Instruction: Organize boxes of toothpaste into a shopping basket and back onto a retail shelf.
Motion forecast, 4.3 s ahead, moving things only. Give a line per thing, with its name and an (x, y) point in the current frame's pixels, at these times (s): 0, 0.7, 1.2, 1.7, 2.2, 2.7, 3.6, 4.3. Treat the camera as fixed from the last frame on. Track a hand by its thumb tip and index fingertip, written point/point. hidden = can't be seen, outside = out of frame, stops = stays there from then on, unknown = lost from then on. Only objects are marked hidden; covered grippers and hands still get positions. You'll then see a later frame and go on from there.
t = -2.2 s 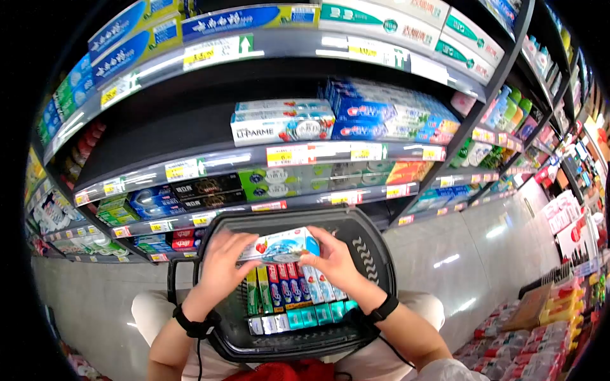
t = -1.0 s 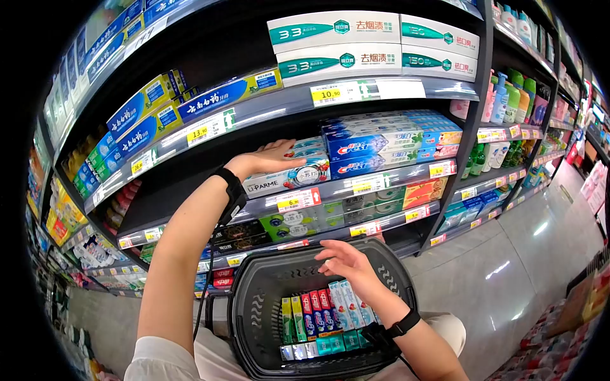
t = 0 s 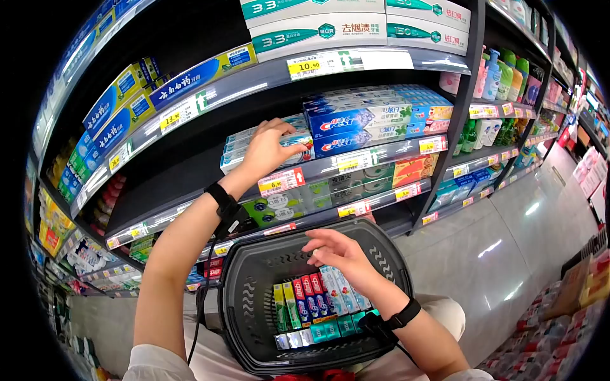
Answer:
white and blue LI-PARME toothpaste box: (334, 291) (334, 291) (334, 291) (334, 291) (334, 291) (330, 282) (239, 265) (269, 263)
left hand: (304, 146)/(291, 130) (307, 141)/(298, 121) (321, 120)/(306, 105) (308, 114)/(297, 96) (338, 285)/(332, 287) (334, 273)/(336, 273) (244, 264)/(244, 251) (241, 257)/(262, 263)

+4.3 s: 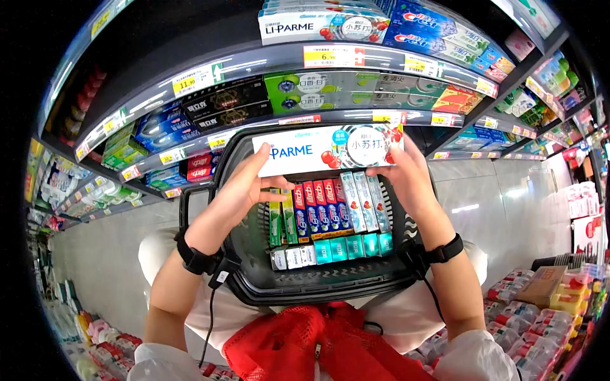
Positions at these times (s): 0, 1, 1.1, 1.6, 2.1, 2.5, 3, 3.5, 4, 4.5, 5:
white and blue LI-PARME toothpaste box: (329, 150) (341, 143) (343, 142) (347, 145) (335, 143) (332, 138) (332, 171) (193, 14) (268, 3) outside outside
left hand: (265, 142)/(287, 156) (270, 149)/(290, 152) (269, 147)/(289, 150) (270, 147)/(288, 147) (271, 147)/(275, 129) (276, 155)/(274, 130) (294, 187)/(300, 170) (169, 34)/(166, 31) (233, 16)/outside outside (370, 45)/(368, 16)
right hand: (393, 141)/(376, 129) (420, 125)/(390, 130) (418, 124)/(388, 130) (418, 124)/(387, 125) (409, 125)/(391, 121) (396, 132)/(386, 120) (387, 132)/(371, 140) (407, 118)/(384, 114) (420, 118)/(397, 112) (412, 116)/(390, 110) (452, 100)/(431, 94)

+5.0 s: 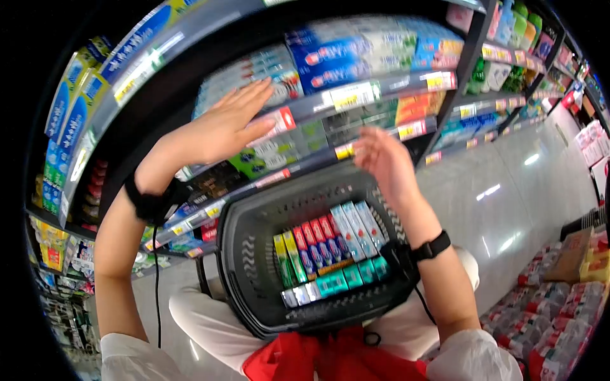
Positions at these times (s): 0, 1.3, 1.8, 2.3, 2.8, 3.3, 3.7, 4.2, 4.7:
white and blue LI-PARME toothpaste box: (347, 232) (295, 230) (281, 205) (276, 207) (270, 219) (267, 217) (276, 215) (280, 220) (280, 227)
left hand: (269, 124)/(268, 85) (283, 233)/(285, 231) (234, 214)/(240, 196) (224, 202)/(236, 196) (208, 210)/(237, 210) (206, 208)/(236, 202) (228, 215)/(241, 201) (218, 210)/(245, 204) (248, 223)/(245, 223)
right hand: (380, 129)/(361, 128) (331, 176)/(338, 173) (330, 175)/(323, 175) (332, 173)/(307, 177) (325, 181)/(298, 187) (326, 177)/(300, 184) (326, 180)/(305, 186) (332, 178)/(313, 188) (317, 200)/(304, 201)

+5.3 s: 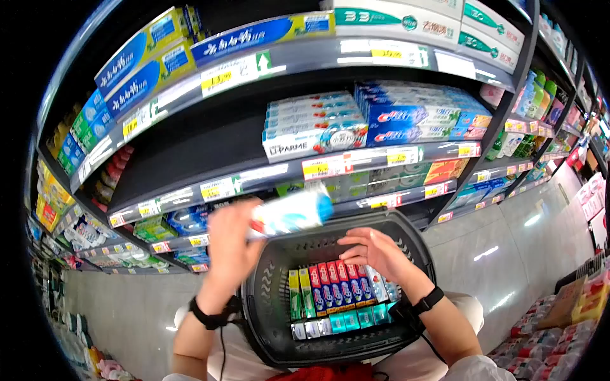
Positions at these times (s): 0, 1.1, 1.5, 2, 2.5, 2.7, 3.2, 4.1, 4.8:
white and blue LI-PARME toothpaste box: (284, 214) (325, 91) (342, 93) hidden hidden hidden hidden hidden hidden
white and blue LI-PARME toothpaste box: (376, 283) (376, 283) (376, 283) (376, 283) (362, 279) (348, 266) (329, 249) (321, 261) (314, 250)
left hand: (259, 230)/(258, 204) (322, 94)/(312, 83) (336, 106)/(325, 113) (372, 271)/(379, 266) (349, 273)/(355, 263) (335, 267)/(331, 255) (293, 252)/(302, 241) (251, 243)/(284, 242) (253, 234)/(279, 231)
right hand: (373, 230)/(349, 231) (370, 227)/(350, 224) (407, 197)/(387, 196) (472, 192)/(462, 189) (485, 192)/(477, 189) (464, 191)/(453, 189) (363, 229)/(361, 224) (396, 233)/(350, 241) (369, 240)/(356, 222)

